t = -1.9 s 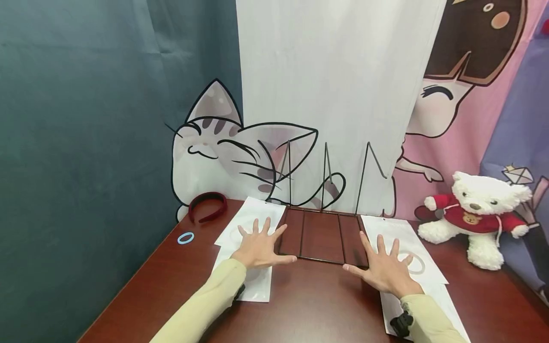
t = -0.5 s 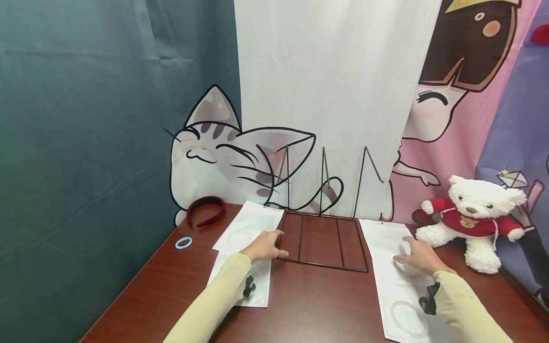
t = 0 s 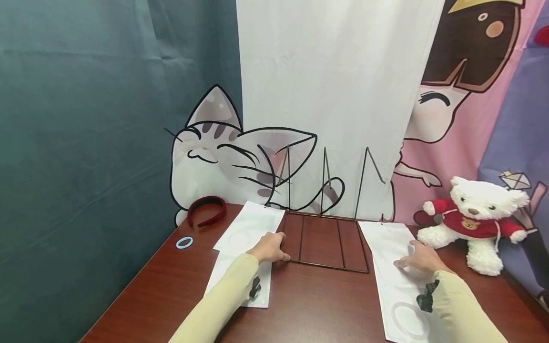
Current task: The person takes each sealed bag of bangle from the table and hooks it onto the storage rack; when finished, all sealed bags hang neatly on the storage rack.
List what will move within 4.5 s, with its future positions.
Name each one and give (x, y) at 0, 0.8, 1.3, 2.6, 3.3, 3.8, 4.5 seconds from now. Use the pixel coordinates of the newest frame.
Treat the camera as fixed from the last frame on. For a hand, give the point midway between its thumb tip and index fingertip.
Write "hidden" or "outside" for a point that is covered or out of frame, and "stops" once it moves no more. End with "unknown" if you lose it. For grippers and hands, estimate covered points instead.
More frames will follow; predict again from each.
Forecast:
white sealed bag with bangle: (397, 252) (398, 253) (400, 253) (385, 245) (400, 235) (394, 225) (374, 192)
right hand: (405, 254) (404, 253) (408, 252) (400, 250) (421, 246) (412, 233) (385, 198)

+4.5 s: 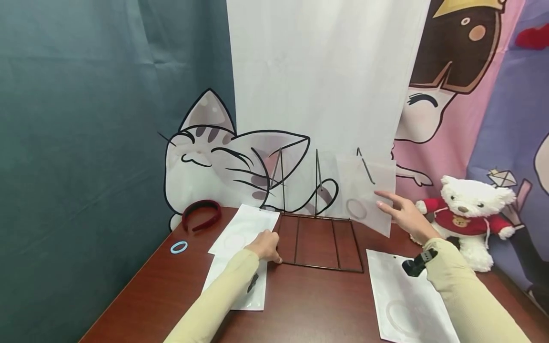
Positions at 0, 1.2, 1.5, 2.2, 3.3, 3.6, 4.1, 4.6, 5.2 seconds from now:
white sealed bag with bangle: (366, 192) (360, 182) stops
white sealed bag with bangle: (409, 296) (409, 296) (409, 296) (409, 296) (412, 300) (410, 290) (411, 288) (397, 278) (376, 234)
right hand: (377, 198) (415, 231) (430, 249) (421, 262) (417, 277) (412, 255) (410, 239) (400, 234) (397, 203)

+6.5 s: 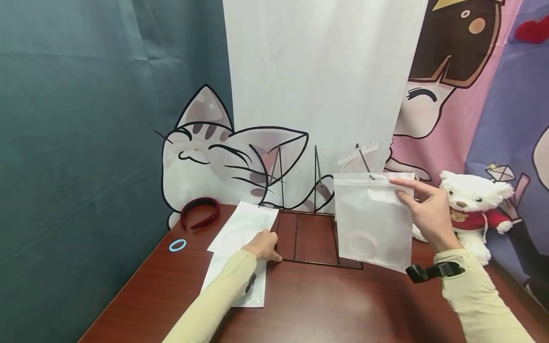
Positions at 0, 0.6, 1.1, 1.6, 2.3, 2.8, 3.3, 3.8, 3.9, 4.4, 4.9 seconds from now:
white sealed bag with bangle: (374, 220) (360, 200) (358, 191) (360, 191) stops
white sealed bag with bangle: (243, 229) (243, 229) (243, 229) (243, 229) (243, 229) (243, 229) (245, 229) (248, 230) (248, 228) (248, 227) (268, 239)
left hand: (277, 258) (276, 258) (276, 258) (276, 258) (276, 258) (268, 241) (235, 226) (230, 225) (229, 224) (230, 218) (252, 222)
right hand: (396, 185) (381, 182) (374, 185) (376, 195) (365, 240) (354, 258) stops

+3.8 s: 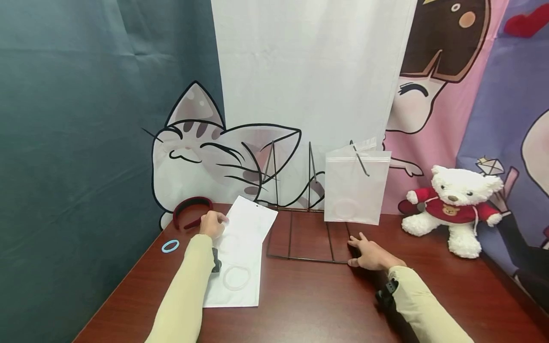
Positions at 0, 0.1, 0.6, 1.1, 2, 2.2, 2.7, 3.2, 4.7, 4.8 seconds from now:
white sealed bag with bangle: (242, 229) (242, 227) (242, 226) (261, 238) (297, 221) (300, 216) (306, 214) (307, 212) (302, 202) (301, 196)
left hand: (223, 225) (222, 223) (223, 217) (245, 221) (271, 214) (273, 212) (279, 212) (280, 211) (284, 199) (283, 196)

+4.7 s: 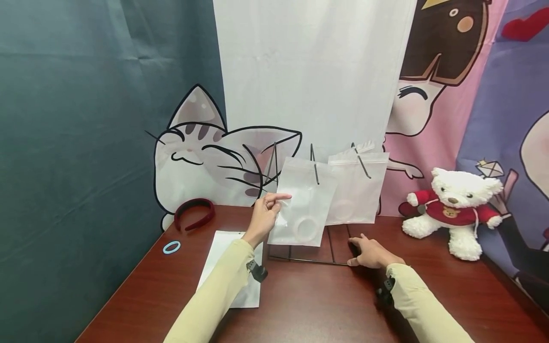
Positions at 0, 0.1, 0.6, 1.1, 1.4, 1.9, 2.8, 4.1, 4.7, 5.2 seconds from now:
white sealed bag with bangle: (303, 203) (302, 197) (303, 192) (306, 185) stops
white sealed bag with bangle: (229, 266) (229, 266) (229, 266) (229, 266) (229, 266) (229, 266) (235, 254) (232, 233) hidden hidden
left hand: (285, 200) (284, 197) (285, 190) (285, 192) (282, 196) (242, 217) (225, 236) (223, 220) (235, 203) (238, 191)

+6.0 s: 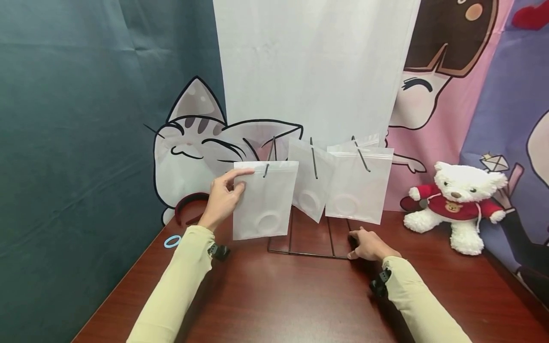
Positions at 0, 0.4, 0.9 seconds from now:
white sealed bag with bangle: (263, 199) (271, 184) (269, 178)
left hand: (247, 178) (254, 174) (259, 167)

